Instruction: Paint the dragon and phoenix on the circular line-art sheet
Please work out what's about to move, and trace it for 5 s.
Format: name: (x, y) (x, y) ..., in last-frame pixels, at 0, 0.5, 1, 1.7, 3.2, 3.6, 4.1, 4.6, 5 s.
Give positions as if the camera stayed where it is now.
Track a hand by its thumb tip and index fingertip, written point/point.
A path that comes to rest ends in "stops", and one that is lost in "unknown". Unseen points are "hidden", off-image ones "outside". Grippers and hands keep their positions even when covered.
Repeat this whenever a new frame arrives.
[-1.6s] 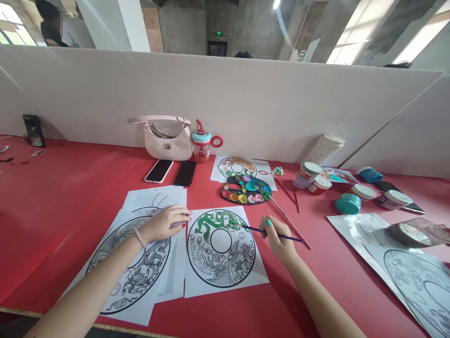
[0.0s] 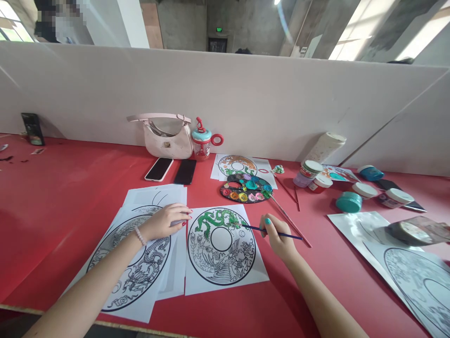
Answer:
right hand: (266, 219)/(266, 235) (266, 220)/(266, 234) (262, 219)/(266, 231) (262, 225)/(270, 231) (264, 224)/(274, 231) (261, 226)/(269, 232) (261, 226)/(268, 232) (262, 226)/(270, 232) (264, 225)/(273, 232)

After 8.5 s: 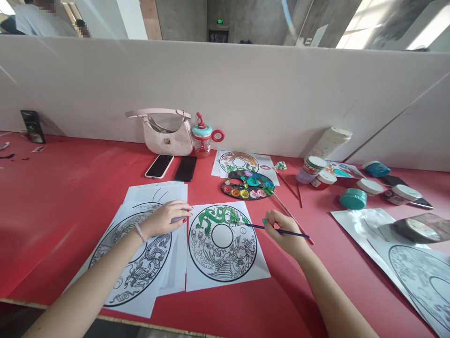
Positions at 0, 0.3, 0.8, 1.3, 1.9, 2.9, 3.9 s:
right hand: (267, 223)/(276, 229) (265, 223)/(275, 229) (267, 223)/(276, 229) (265, 223)/(274, 230) (265, 221)/(274, 229) (261, 219)/(268, 225) (264, 219)/(272, 227)

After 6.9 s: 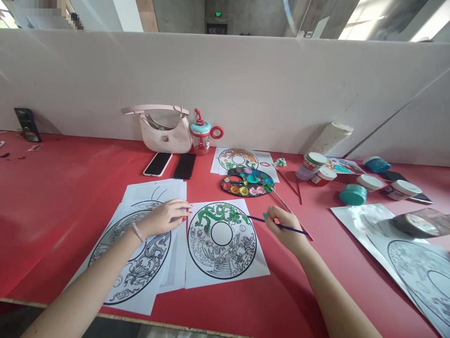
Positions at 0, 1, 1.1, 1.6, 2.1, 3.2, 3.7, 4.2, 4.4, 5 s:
dark blue paintbrush: (277, 224) (276, 224) (276, 224) (276, 224) (293, 205) (295, 202) (275, 210) stops
right hand: (267, 216)/(277, 225) (266, 216)/(275, 224) (266, 216)/(275, 224) (266, 216)/(276, 224) (286, 199)/(289, 208) (290, 201)/(293, 202) (276, 210)/(280, 211) stops

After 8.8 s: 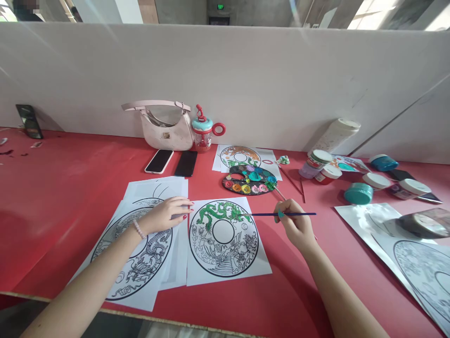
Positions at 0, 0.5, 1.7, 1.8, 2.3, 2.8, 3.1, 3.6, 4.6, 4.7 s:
dark blue paintbrush: (281, 214) (278, 214) (277, 214) (277, 215) (276, 214) (276, 209) (260, 215) (261, 216) (263, 219) (265, 218)
right hand: (279, 214)/(280, 216) (279, 215)/(279, 217) (277, 214)/(279, 216) (277, 214)/(278, 217) (276, 213)/(278, 218) (274, 210)/(273, 211) (260, 218)/(258, 219) (262, 220)/(258, 219) (267, 222)/(260, 224) (268, 220)/(261, 223)

